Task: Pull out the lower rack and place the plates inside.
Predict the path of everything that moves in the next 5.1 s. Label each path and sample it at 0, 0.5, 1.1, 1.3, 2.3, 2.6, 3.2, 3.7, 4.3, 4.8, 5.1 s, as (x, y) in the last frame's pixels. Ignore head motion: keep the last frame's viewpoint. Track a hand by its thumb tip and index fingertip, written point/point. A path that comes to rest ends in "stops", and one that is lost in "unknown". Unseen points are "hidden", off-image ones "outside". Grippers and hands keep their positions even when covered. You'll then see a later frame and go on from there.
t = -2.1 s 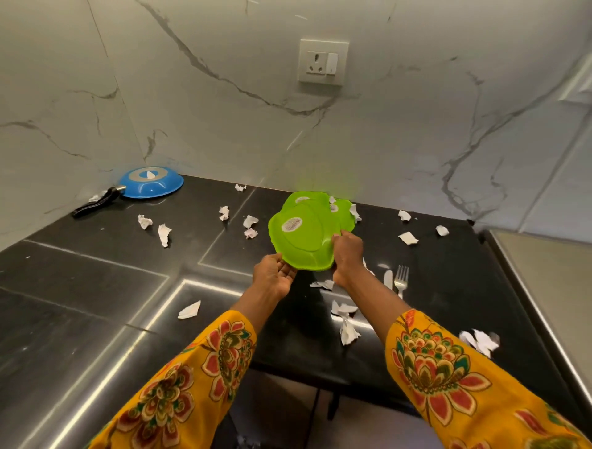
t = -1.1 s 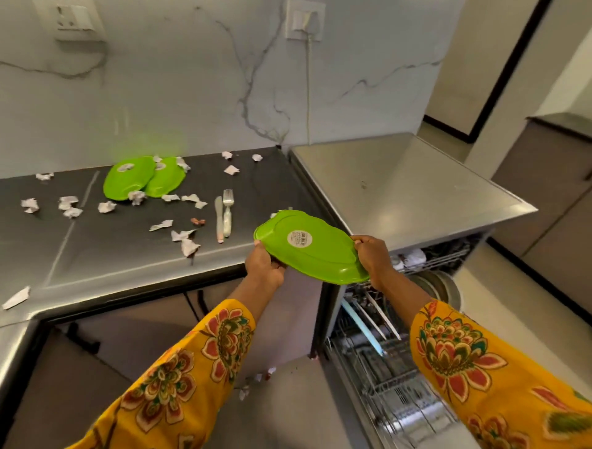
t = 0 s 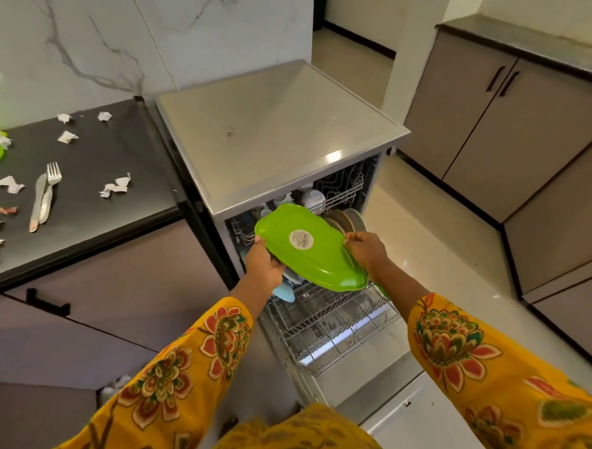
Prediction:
green leaf-shaped plate: (311, 247) (323, 257) (348, 265) (361, 267) (374, 273) (374, 283) stops
left hand: (266, 237)/(275, 238) (298, 242)/(304, 244) (342, 252)/(350, 253) (345, 257)/(349, 260) (320, 283)/(322, 285) (318, 286)/(320, 288) (320, 284)/(323, 285) (321, 258)/(330, 261) (218, 241)/(237, 239) (37, 238)/(60, 230) outside
right hand: (350, 246)/(348, 249) (325, 265)/(333, 258) (369, 281)/(366, 272) (380, 279)/(378, 273) (386, 278)/(386, 278) (386, 289)/(387, 287) (385, 282)/(391, 279) (351, 272)/(352, 272) (251, 245)/(254, 253) (86, 230)/(94, 236) outside

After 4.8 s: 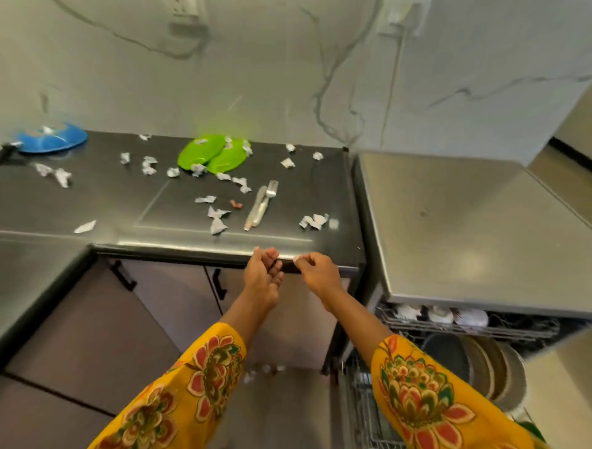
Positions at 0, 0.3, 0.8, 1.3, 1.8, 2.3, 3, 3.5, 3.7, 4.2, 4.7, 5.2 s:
green leaf-shaped plate: (200, 152) (200, 152) (200, 152) (200, 152) (200, 148) (194, 141) (226, 188) (338, 245) (382, 270) (483, 338) (508, 402) (501, 447)
left hand: (261, 248)/(279, 250) (201, 217)/(217, 220) (155, 196)/(175, 199) (164, 161)/(180, 164) (181, 148)/(185, 148) (176, 145)/(171, 140) (178, 206)/(177, 201) (286, 230)/(283, 233) (335, 233)/(338, 249) (467, 318)/(472, 319) (485, 372)/(488, 377) (472, 404)/(482, 412)
right hand: (295, 259)/(295, 265) (230, 225)/(229, 233) (182, 204)/(183, 210) (195, 160)/(194, 165) (208, 151)/(206, 154) (207, 145)/(203, 146) (230, 198)/(240, 171) (334, 260)/(326, 245) (388, 285)/(380, 265) (540, 342)/(538, 319) (583, 423)/(581, 408) outside

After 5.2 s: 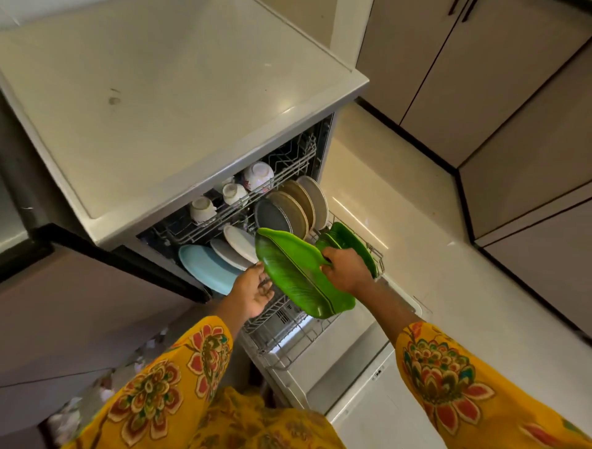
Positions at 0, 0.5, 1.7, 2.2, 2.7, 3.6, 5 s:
green leaf-shaped plate: (301, 273) (326, 251) (295, 265) (293, 270) (323, 255) stops
left hand: (264, 264)/(270, 267) (265, 275)/(269, 279) (264, 279)/(264, 275) (280, 257)/(281, 251) (289, 246)/(290, 241) (276, 279)/(278, 275) (271, 285)/(274, 282)
right hand: (322, 264)/(321, 255) (342, 254)/(341, 251) (311, 275)/(321, 274) (311, 264)/(306, 251) (340, 257)/(339, 254) (335, 261)/(336, 260) (334, 254)/(335, 256)

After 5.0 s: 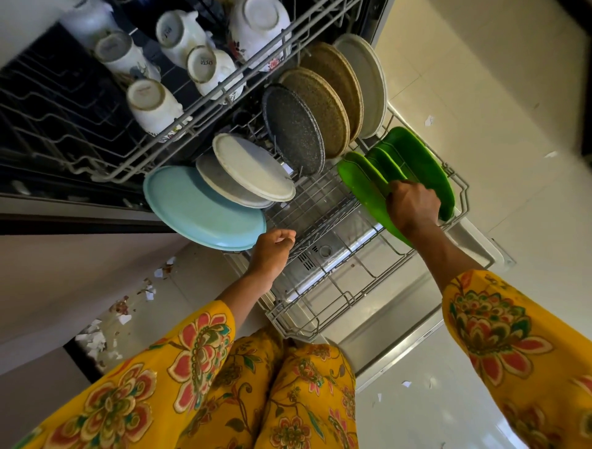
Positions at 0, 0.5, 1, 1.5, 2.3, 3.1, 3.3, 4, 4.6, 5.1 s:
green leaf-shaped plate: (372, 196) (369, 210) (369, 205) stops
left hand: (289, 238)/(295, 232) (280, 246)/(287, 240) (297, 240)/(303, 233) (244, 250)/(265, 249) unknown
right hand: (395, 189)/(395, 191) (394, 211)/(390, 202) (391, 229)/(391, 216) (313, 270)/(318, 257) unknown

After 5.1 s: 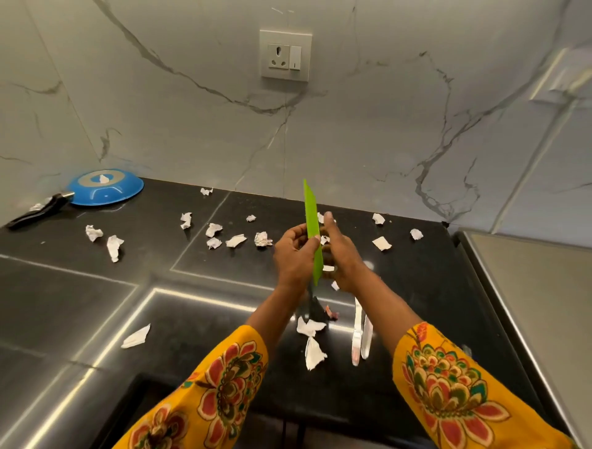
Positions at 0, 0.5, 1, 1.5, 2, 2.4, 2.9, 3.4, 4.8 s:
green leaf-shaped plate: (313, 231) (379, 338) outside outside outside outside outside outside outside
left hand: (316, 238)/(310, 228) (407, 401)/(394, 364) (421, 442)/(403, 408) outside outside outside outside outside outside
right hand: (327, 214)/(307, 231) (383, 329)/(353, 346) outside outside outside outside outside outside outside

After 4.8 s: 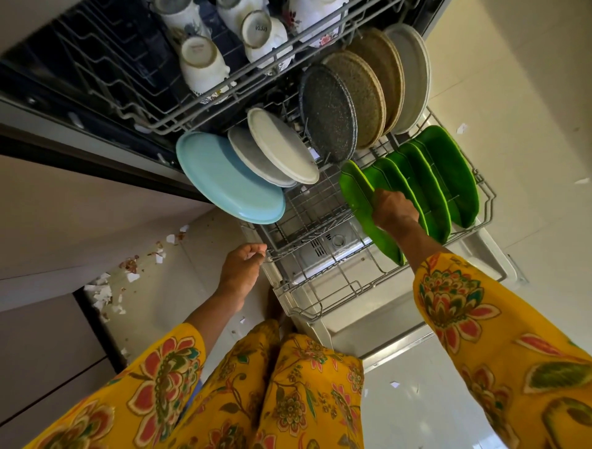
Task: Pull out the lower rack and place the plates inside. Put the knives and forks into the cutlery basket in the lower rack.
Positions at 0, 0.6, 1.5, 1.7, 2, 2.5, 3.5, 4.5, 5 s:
green leaf-shaped plate: (370, 211) (369, 206) (364, 220) (366, 222) (368, 223) (362, 241) hidden hidden hidden
left hand: (261, 254)/(267, 246) (265, 254)/(270, 245) (262, 255)/(268, 247) (264, 257)/(270, 249) (273, 260)/(279, 251) (253, 266)/(263, 255) unknown
right hand: (382, 204)/(376, 197) (382, 199)/(375, 190) (381, 237)/(387, 220) (386, 238)/(392, 220) (388, 247)/(390, 239) (332, 268)/(343, 265) unknown

